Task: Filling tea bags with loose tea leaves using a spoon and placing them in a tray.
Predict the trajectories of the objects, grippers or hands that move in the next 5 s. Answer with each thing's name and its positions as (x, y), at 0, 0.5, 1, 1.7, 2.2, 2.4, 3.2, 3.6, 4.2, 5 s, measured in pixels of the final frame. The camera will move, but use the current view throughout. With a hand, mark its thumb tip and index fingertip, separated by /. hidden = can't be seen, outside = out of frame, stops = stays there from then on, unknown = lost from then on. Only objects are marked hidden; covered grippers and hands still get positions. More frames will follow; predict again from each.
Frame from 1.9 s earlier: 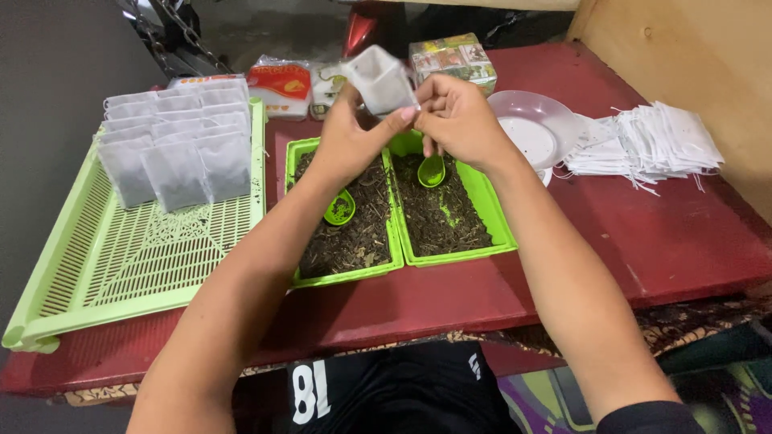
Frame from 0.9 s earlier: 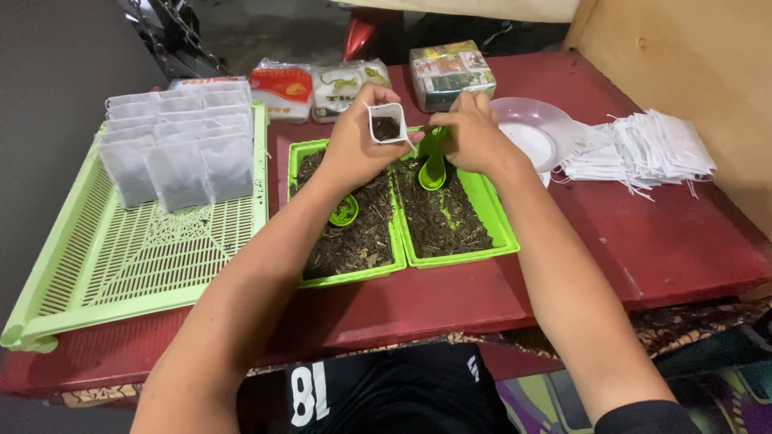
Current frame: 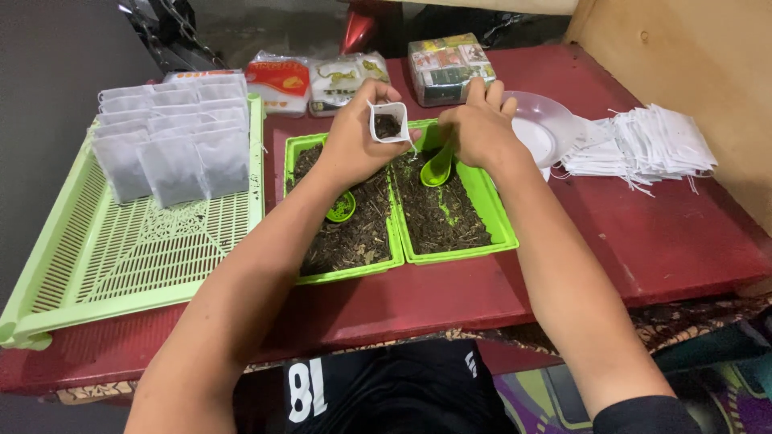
white drawstring tea bag: (388, 122) (389, 124) (388, 125) (391, 124) (392, 125) (395, 125) (402, 121) stops
green plastic spoon: (440, 163) (439, 164) (439, 170) (427, 155) (443, 200) (438, 198) (481, 109) (485, 89) (464, 87) (462, 88)
left hand: (421, 136)/(396, 108) (421, 139)/(399, 110) (421, 138)/(397, 110) (422, 137)/(400, 111) (422, 139)/(401, 112) (422, 146)/(400, 116) (419, 146)/(388, 113) (419, 153)/(386, 122) stops
right hand: (448, 140)/(435, 136) (475, 146)/(437, 130) (460, 142)/(430, 129) (460, 140)/(439, 142) (450, 185)/(444, 194) (428, 181)/(443, 190) (502, 49)/(500, 81) (521, 28)/(508, 62) (502, 26)/(489, 57) (501, 28)/(489, 61)

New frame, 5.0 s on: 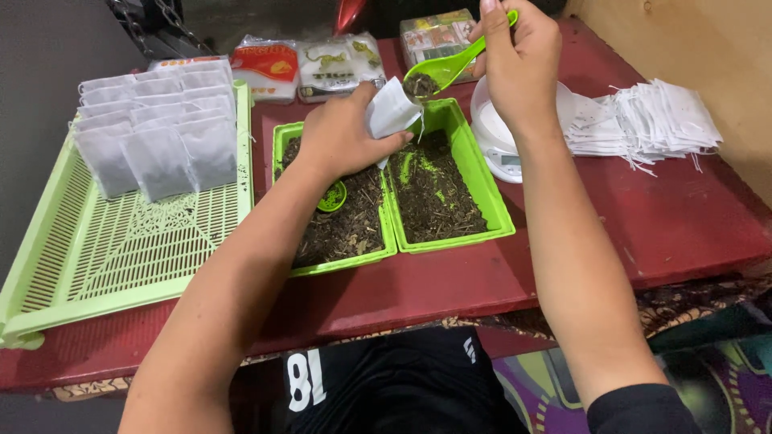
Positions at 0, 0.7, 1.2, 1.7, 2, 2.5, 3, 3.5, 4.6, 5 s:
white drawstring tea bag: (392, 108) (392, 109) (392, 108) (386, 95) (373, 77) (374, 74) (385, 73) (393, 63) (388, 55) (385, 54)
green plastic spoon: (449, 65) (446, 68) (449, 65) (451, 102) (427, 159) (414, 154) stops
left hand: (408, 138)/(372, 105) (407, 137)/(371, 106) (406, 137)/(370, 106) (402, 119)/(368, 95) (395, 99)/(362, 82) (397, 109)/(369, 65) (391, 110)/(384, 74) (397, 102)/(390, 79) (389, 92)/(387, 73) (395, 96)/(384, 58)
right hand: outside/(478, 35) (483, 1)/(474, 39) outside/(475, 34) (473, 35)/(471, 64) (415, 120)/(432, 130) (420, 92)/(412, 76) (410, 65)/(423, 76) (419, 66)/(419, 64) (405, 85)/(407, 78) (402, 85)/(405, 78)

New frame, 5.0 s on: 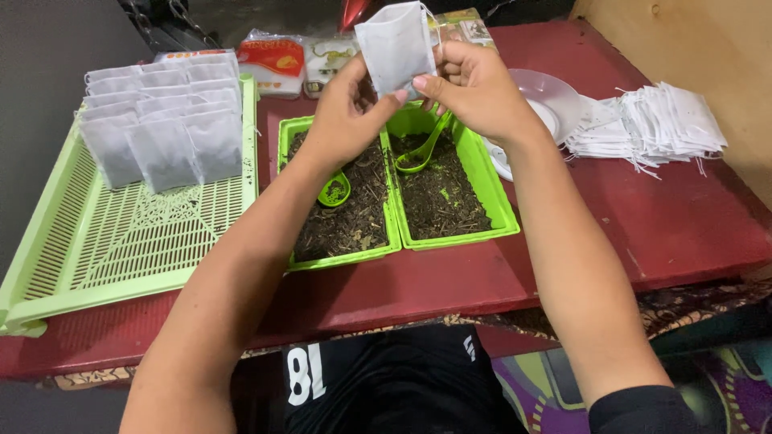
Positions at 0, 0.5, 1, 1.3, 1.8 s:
left hand: (407, 92)/(395, 54) (398, 84)/(399, 58) (392, 85)/(398, 60) (387, 85)/(397, 66) (381, 85)/(390, 58)

